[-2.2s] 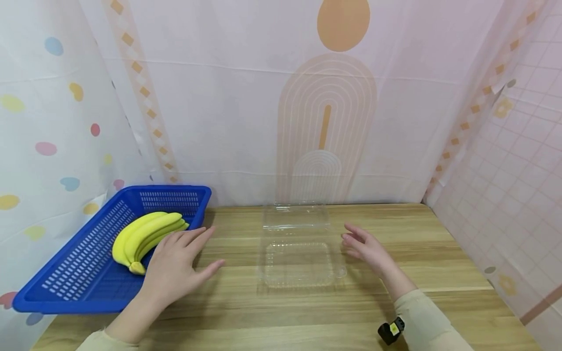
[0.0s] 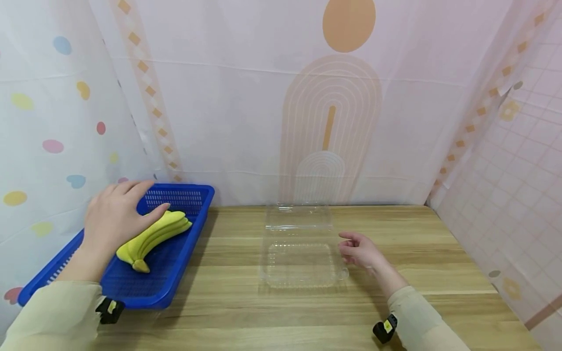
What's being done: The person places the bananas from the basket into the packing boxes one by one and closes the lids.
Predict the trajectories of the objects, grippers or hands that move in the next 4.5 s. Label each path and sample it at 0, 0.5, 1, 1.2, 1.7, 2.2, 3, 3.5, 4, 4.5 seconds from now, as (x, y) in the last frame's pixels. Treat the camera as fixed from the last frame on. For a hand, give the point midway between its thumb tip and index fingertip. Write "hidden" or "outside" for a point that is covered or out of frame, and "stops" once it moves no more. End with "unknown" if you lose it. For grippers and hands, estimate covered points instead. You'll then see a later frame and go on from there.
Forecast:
left hand: (150, 195) (147, 186) (146, 192) (146, 196) (154, 202) (157, 211) (157, 222) (157, 222) (155, 218) (154, 212)

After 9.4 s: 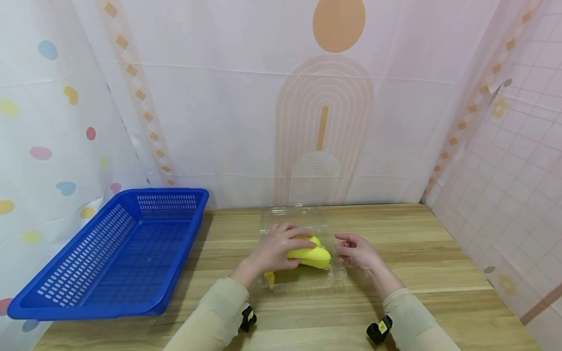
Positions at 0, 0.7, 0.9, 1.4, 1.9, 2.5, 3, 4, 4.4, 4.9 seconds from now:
left hand: (295, 251) (296, 249) (294, 249) (280, 239) (261, 230) (242, 221) (238, 218) (234, 215) (232, 214) (232, 208)
right hand: (322, 241) (322, 240) (323, 241) (325, 239) (329, 237) (333, 227) (330, 222) (322, 216) (320, 214) (319, 210)

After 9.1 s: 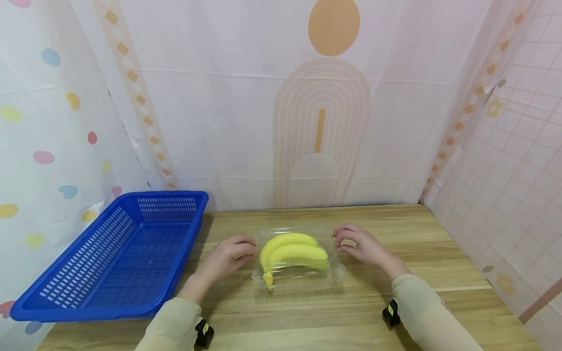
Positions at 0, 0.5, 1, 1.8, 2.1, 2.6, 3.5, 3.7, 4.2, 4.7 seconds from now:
left hand: (242, 255) (242, 256) (241, 256) (238, 256) (237, 256) (238, 261) (243, 267) (243, 268) stops
right hand: (325, 248) (326, 249) (327, 248) (329, 248) (330, 247) (329, 251) (325, 259) (325, 261) stops

